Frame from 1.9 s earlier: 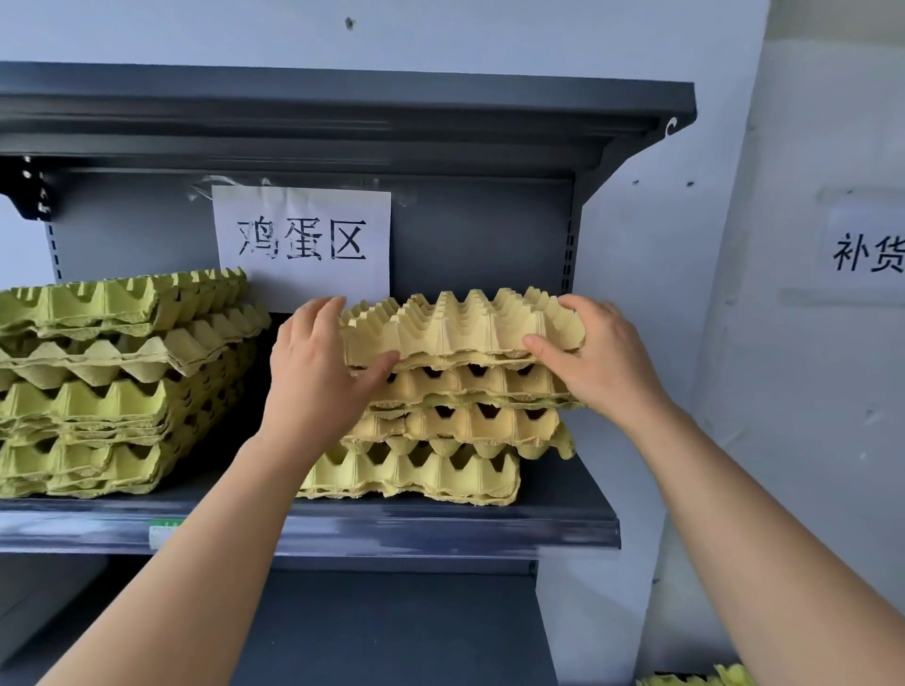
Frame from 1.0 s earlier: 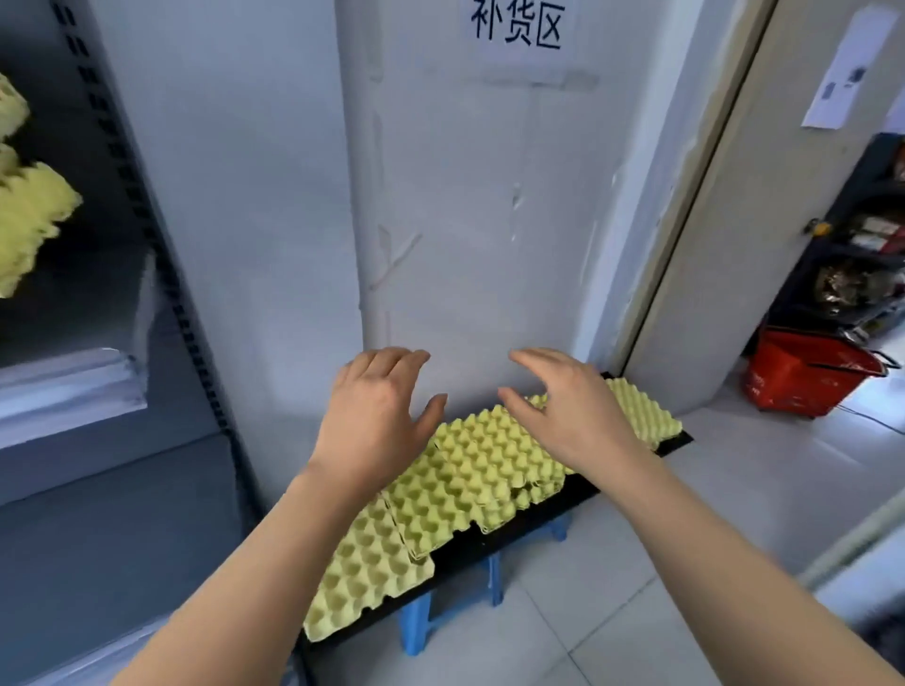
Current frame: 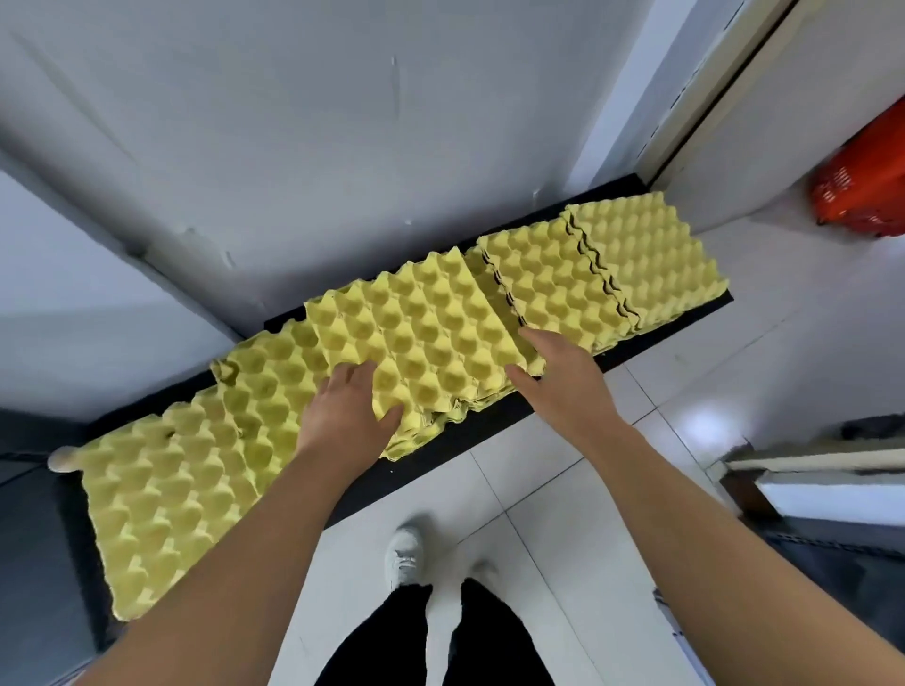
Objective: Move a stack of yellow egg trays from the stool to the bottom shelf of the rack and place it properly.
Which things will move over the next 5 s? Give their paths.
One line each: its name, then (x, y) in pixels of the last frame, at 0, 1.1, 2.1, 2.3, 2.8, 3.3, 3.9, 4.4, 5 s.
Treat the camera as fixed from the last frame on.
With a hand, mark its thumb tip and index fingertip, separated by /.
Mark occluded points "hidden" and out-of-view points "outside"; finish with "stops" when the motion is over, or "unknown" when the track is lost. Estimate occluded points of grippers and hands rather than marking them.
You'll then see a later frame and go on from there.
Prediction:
bright yellow egg tray stack: (417, 339) (402, 325) outside hidden hidden hidden hidden hidden hidden
left hand: (399, 399)/(371, 353) (406, 409)/(323, 370) unknown
right hand: (508, 362)/(522, 325) (465, 366)/(486, 311) outside unknown

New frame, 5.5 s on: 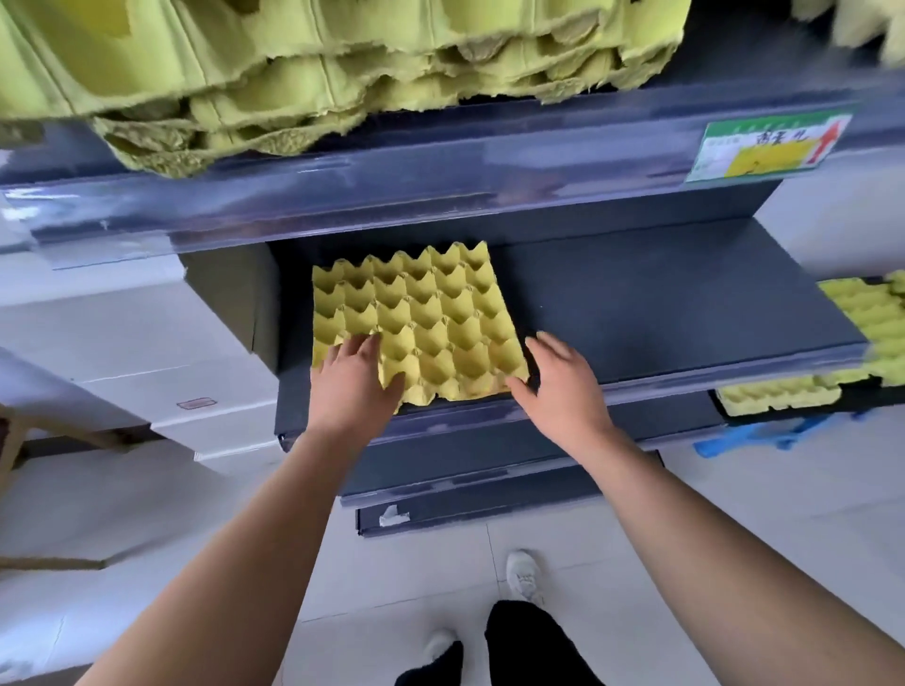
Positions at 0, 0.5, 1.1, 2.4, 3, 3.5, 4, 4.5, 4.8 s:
left hand: (400, 370)/(372, 327) (694, 413)/(683, 396) outside outside outside outside outside outside outside
right hand: (511, 375)/(531, 341) (823, 465)/(834, 437) outside outside outside outside outside outside outside

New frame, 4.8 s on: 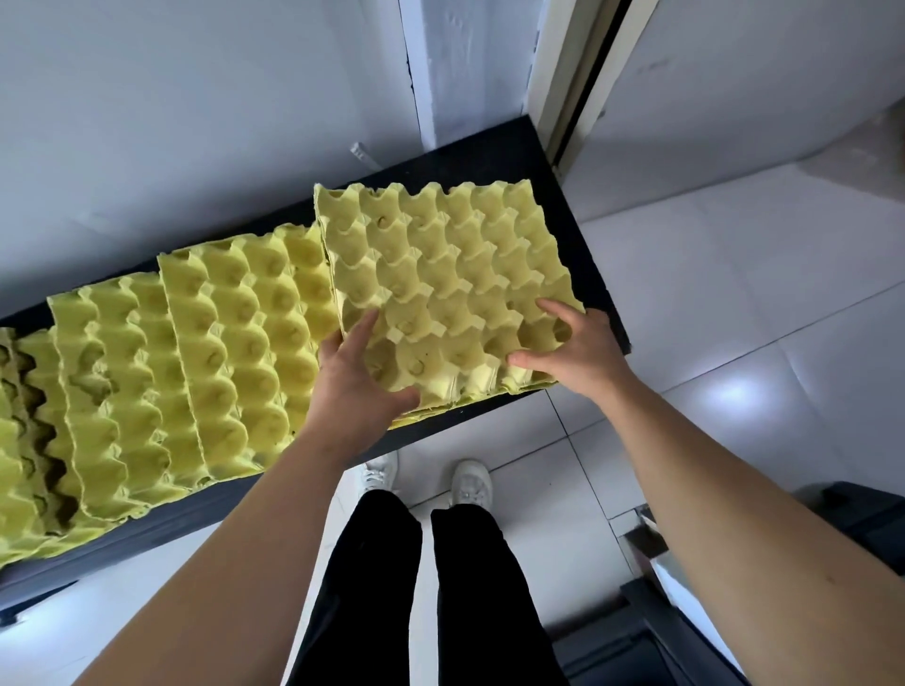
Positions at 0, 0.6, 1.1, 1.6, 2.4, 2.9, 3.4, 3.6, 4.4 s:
light yellow egg tray stack: (445, 287) (417, 241) (124, 240) outside outside outside outside outside outside
left hand: (421, 391)/(377, 304) (350, 383)/(254, 241) outside unknown
right hand: (504, 357)/(535, 298) (510, 319)/(563, 221) outside unknown

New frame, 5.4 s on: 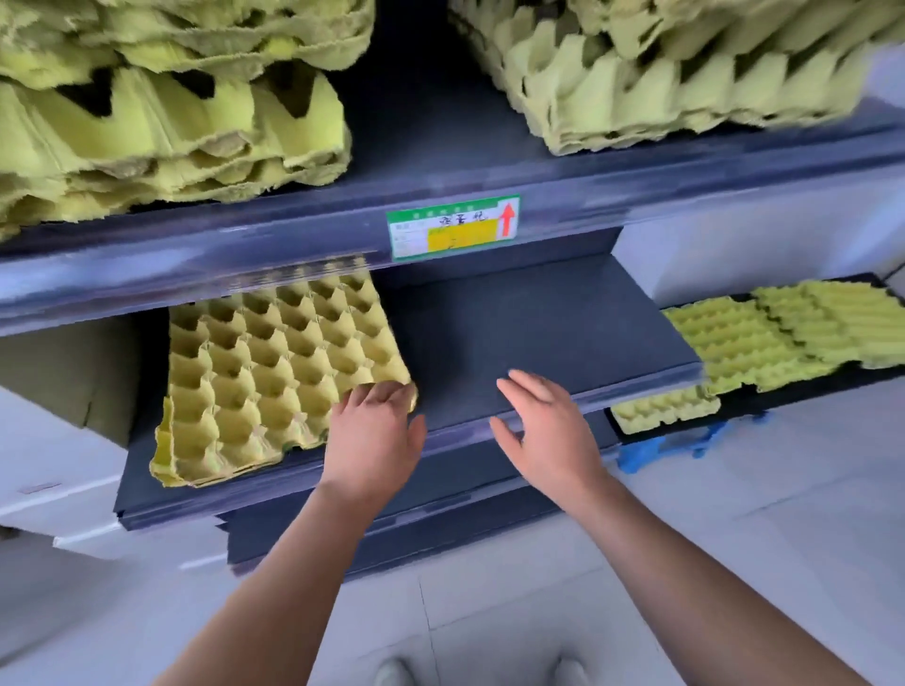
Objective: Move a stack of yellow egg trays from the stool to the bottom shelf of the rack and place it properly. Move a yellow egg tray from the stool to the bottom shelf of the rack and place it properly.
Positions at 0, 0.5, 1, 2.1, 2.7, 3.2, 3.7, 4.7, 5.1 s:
yellow egg tray: (858, 320) (858, 320) (858, 320) (858, 320) (858, 320) (860, 319) (892, 304) outside outside
left hand: (413, 427)/(405, 406) (752, 436)/(741, 426) (900, 377)/(882, 370) outside (903, 343)/(865, 318) (892, 348)/(856, 326) outside/(879, 306) outside outside
right hand: (500, 427)/(508, 398) (853, 448)/(848, 425) outside outside outside outside outside outside outside

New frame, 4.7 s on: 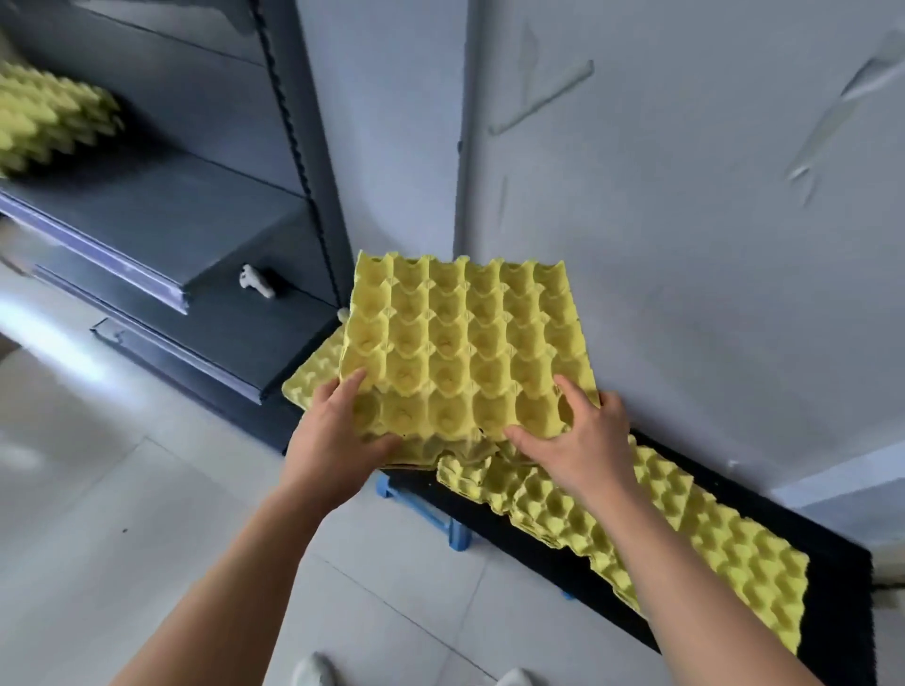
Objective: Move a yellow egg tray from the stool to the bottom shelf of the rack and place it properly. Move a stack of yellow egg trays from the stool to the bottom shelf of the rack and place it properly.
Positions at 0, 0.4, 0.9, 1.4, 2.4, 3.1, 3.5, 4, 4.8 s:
yellow egg tray: (464, 354) (166, 295) outside outside outside outside outside outside hidden
left hand: (404, 436)/(365, 364) (74, 386)/(28, 315) outside outside outside outside outside outside (92, 326)/(128, 320)
right hand: (505, 423)/(559, 368) (197, 359)/(279, 299) (13, 247)/(91, 203) outside outside outside outside outside (69, 397)/(121, 397)

